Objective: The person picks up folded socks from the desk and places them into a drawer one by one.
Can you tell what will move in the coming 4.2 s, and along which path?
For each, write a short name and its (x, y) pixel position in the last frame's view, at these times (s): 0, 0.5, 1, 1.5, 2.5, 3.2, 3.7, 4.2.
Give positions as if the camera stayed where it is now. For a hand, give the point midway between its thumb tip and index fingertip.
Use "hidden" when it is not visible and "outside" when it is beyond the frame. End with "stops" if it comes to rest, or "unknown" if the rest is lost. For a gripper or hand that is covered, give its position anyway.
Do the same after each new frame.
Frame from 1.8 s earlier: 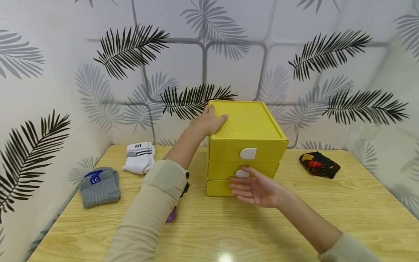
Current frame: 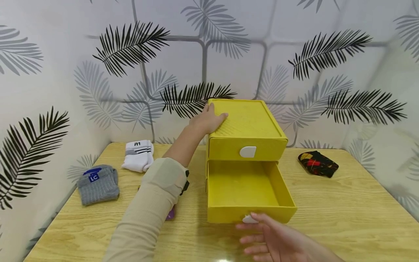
right hand: (241, 214) (242, 217) (269, 191) (318, 142) (311, 156) (307, 159) stops

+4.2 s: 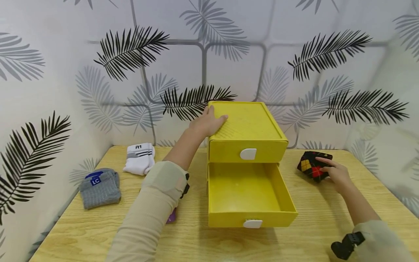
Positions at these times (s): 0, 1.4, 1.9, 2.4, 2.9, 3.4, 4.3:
black argyle socks: (314, 165) (315, 171) (293, 182) (264, 187) (257, 190) stops
right hand: (308, 158) (311, 162) (291, 171) (263, 176) (256, 181) (258, 181) (274, 127)

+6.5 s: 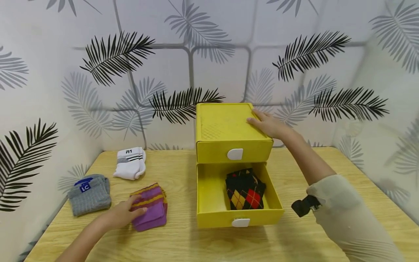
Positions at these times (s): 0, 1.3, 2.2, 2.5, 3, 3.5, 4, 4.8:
purple socks with orange stripes: hidden (148, 206) (157, 201) (161, 195) (170, 187) (194, 191) (219, 189) (229, 187)

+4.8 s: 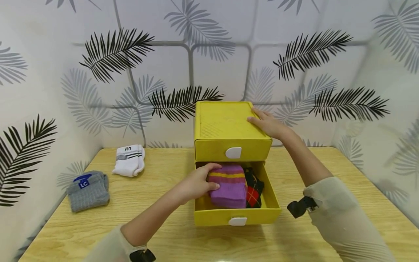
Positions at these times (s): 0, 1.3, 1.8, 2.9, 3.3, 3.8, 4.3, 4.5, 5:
yellow drawer with white handle: (237, 212) (237, 211) (236, 207) (231, 171) stops
yellow drawer with white handle: hidden hidden hidden (244, 189) (244, 189) (230, 187) (229, 189) (229, 192) (230, 202)
purple socks with orange stripes: (228, 186) (217, 187) (217, 187) hidden hidden hidden hidden hidden hidden
left hand: (221, 173) (244, 223) (242, 210) (236, 173) (235, 175) (232, 187) (232, 188) (232, 193) (234, 206)

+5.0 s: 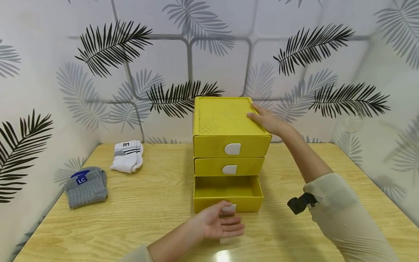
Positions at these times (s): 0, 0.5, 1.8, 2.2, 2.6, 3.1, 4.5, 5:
yellow drawer with white handle: (228, 199) (229, 204) (233, 227) stops
left hand: (233, 202) (234, 208) (239, 234) (242, 237) (225, 205) (145, 154) (99, 179) unknown

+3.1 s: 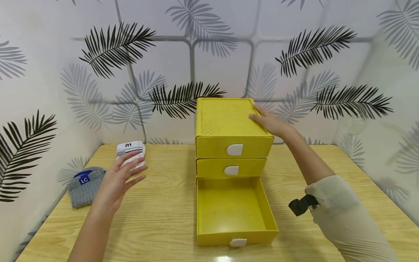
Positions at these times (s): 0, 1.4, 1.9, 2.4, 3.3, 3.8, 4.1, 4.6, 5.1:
gray socks with blue logo: (86, 187) (93, 183) (93, 185) (92, 187) (105, 180) (129, 182) (154, 186) (188, 202) (208, 205)
left hand: (147, 154) (102, 179) unknown

